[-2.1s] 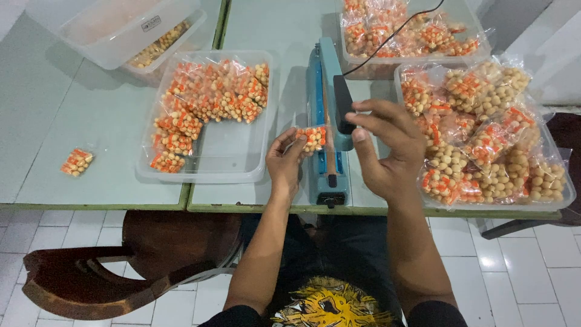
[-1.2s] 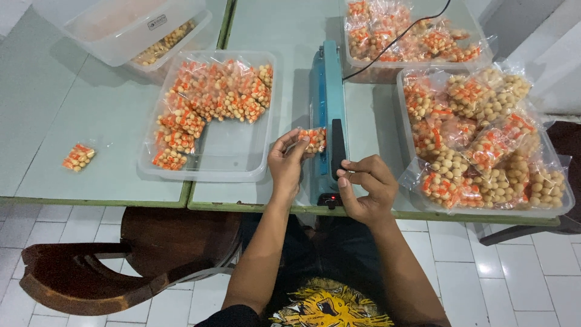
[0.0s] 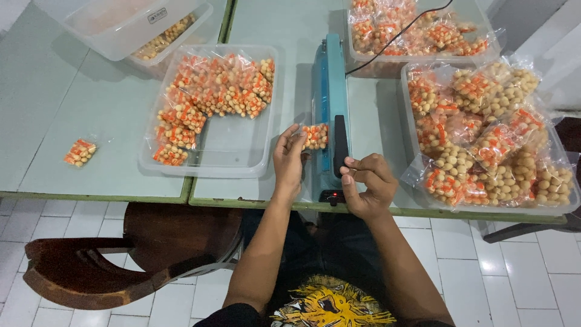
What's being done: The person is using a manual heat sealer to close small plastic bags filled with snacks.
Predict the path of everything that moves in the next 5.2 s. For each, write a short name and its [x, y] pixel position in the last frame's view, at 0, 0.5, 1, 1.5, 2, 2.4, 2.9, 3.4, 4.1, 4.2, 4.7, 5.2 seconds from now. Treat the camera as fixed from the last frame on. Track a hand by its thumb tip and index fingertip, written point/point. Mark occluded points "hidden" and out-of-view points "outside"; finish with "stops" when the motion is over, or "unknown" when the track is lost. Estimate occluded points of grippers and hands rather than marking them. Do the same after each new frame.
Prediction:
small clear snack bag with orange print: [315, 136] [315, 136] [317, 136] [316, 136] [317, 135] [314, 132] [315, 169] [323, 195] [330, 213] [331, 212] [345, 217] [514, 181]
blue heat sealer with black-handled lever: [338, 126] [337, 125] [342, 106] stops
left hand: [305, 132]/[298, 126] [308, 134]/[296, 125] [309, 133]/[297, 126] [309, 134]/[298, 125] [308, 131]/[297, 122] [303, 130]/[291, 119] [307, 180]/[288, 151] [324, 197]/[317, 166] [331, 197]/[333, 191] [330, 195]/[334, 192] [337, 197]/[337, 193] [265, 166]/[268, 165]
right hand: [345, 171]/[340, 172] [343, 171]/[339, 172] [360, 136]/[351, 127] [351, 130]/[352, 123] [345, 134]/[342, 136] [345, 129]/[342, 134] [336, 176]/[334, 166] [334, 197]/[334, 195] [335, 200]/[334, 196] [337, 201]/[334, 195] [364, 204]/[367, 203] [543, 182]/[542, 192]

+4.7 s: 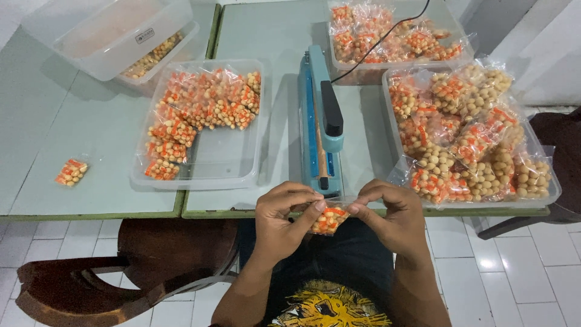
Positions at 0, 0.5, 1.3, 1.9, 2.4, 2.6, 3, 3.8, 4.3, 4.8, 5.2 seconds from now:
small clear snack bag with orange print: [329, 219] [490, 176] [485, 170] [489, 175] [514, 138] [474, 93] [444, 81] stops
small clear snack bag with orange print: [162, 170] [162, 170] [157, 171] [194, 161] [238, 158] [249, 156] [273, 176] [310, 204] [298, 195] [303, 206] [310, 204]
left hand: [323, 201]/[322, 197] [253, 175]/[256, 174] [132, 168]/[131, 163] [169, 149]/[160, 146] [220, 143]/[213, 138] [234, 142]/[229, 136] [272, 163]/[259, 150] [310, 195]/[301, 191] [293, 181]/[289, 177] [301, 187]/[296, 184] [333, 222]/[324, 175]
right hand: [350, 207]/[353, 206] [518, 176]/[518, 185] [491, 167]/[498, 171] [493, 170]/[501, 177] [497, 131]/[511, 122] [465, 101]/[482, 79] [352, 180]/[356, 168] [322, 191]/[322, 187] [330, 191]/[331, 168] [322, 195]/[328, 172] [326, 191]/[327, 188]

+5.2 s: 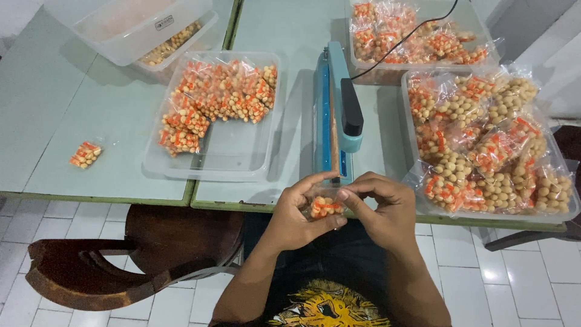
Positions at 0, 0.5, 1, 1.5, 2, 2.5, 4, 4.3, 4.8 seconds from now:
small clear snack bag with orange print: [325, 205] [333, 201] [329, 205] [328, 195] [328, 200] [316, 187] [320, 143] stops
blue heat sealer with black-handled lever: [341, 114] [341, 114] [341, 114] [341, 114] [341, 114] [341, 114] [343, 109] [340, 113] [337, 126]
left hand: [346, 225]/[340, 176] [333, 195]/[335, 186] [322, 184]/[328, 181] [318, 177]/[330, 179] [317, 180]/[328, 184] [310, 179]/[310, 162] [313, 133]/[301, 132] stops
right hand: [341, 192]/[341, 189] [348, 187]/[342, 184] [351, 183]/[353, 185] [351, 183]/[353, 167] [341, 187]/[339, 180] [340, 165]/[337, 166] [367, 141]/[351, 123] [361, 147]/[347, 133] [349, 176]/[339, 169]

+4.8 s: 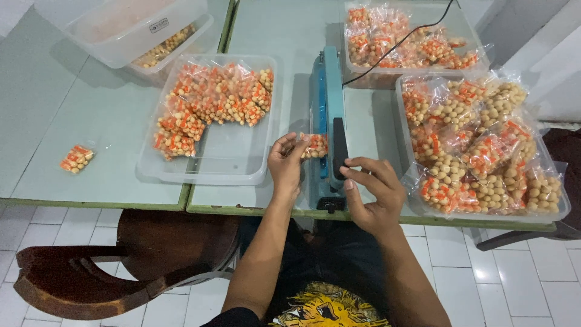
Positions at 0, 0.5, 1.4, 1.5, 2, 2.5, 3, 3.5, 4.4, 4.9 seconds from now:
small clear snack bag with orange print: [314, 146] [313, 146] [313, 146] [314, 146] [313, 147] [314, 146] [316, 147] [316, 145] [320, 206] [335, 225]
blue heat sealer with black-handled lever: [336, 128] [335, 133] [336, 133] [336, 133] [335, 132] [339, 115] stops
left hand: [309, 137]/[295, 135] [303, 134]/[296, 135] [305, 137]/[297, 135] [306, 137]/[297, 134] [310, 139]/[297, 133] [308, 140]/[296, 134] [309, 139]/[297, 133] [311, 138]/[297, 131] [326, 223]/[316, 189] [328, 220]/[332, 216]
right hand: [348, 177]/[338, 170] [345, 185]/[338, 176] [344, 186]/[339, 176] [345, 185]/[338, 176] [344, 189]/[339, 175] [373, 156]/[358, 121] [345, 153]/[347, 159] [334, 151]/[338, 146] [349, 200]/[357, 182] [351, 217]/[361, 195]

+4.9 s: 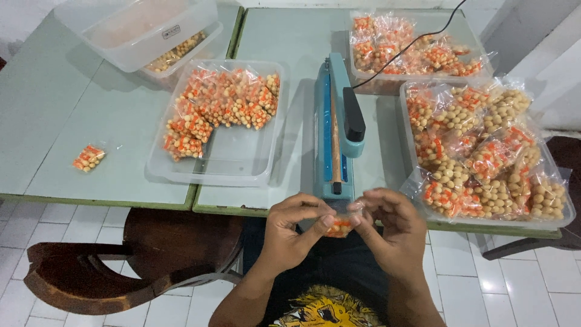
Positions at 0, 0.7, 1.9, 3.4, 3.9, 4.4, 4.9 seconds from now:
small clear snack bag with orange print: [339, 224] [336, 222] [342, 223] [326, 219] [321, 163] stops
left hand: [332, 218]/[336, 215] [332, 209]/[338, 209] [343, 216]/[342, 212] [317, 205]/[336, 198] [318, 161]/[310, 158] stops
right hand: [354, 217]/[365, 195] [351, 213]/[360, 190] [349, 212]/[359, 191] [345, 208]/[344, 204] [395, 150]/[396, 143] [361, 146]/[360, 121] [357, 166]/[348, 155]

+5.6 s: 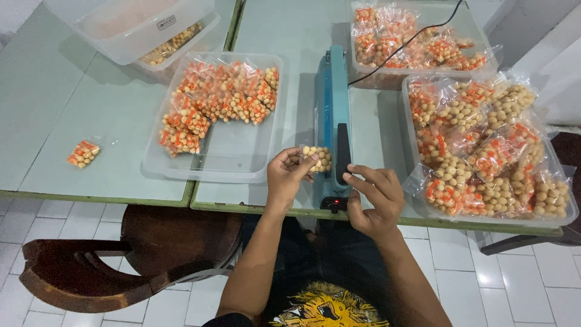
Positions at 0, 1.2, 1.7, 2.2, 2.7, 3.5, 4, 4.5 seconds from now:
small clear snack bag with orange print: [316, 159] [315, 159] [318, 161] [319, 167] [328, 200] [339, 212] [340, 219] [344, 214]
blue heat sealer with black-handled lever: [340, 134] [339, 132] [347, 114] stops
left hand: [317, 155]/[306, 152] [316, 155]/[306, 152] [316, 157]/[305, 152] [314, 163]/[303, 153] [329, 214]/[313, 184] [337, 207]/[337, 196] [344, 206]/[339, 200] [337, 201]/[337, 198]
right hand: [354, 189]/[341, 177] [358, 187]/[342, 177] [361, 165]/[366, 131] [387, 177]/[395, 151] [350, 191]/[343, 184] [351, 200]/[346, 199] [353, 205]/[350, 201] [363, 204]/[357, 198]

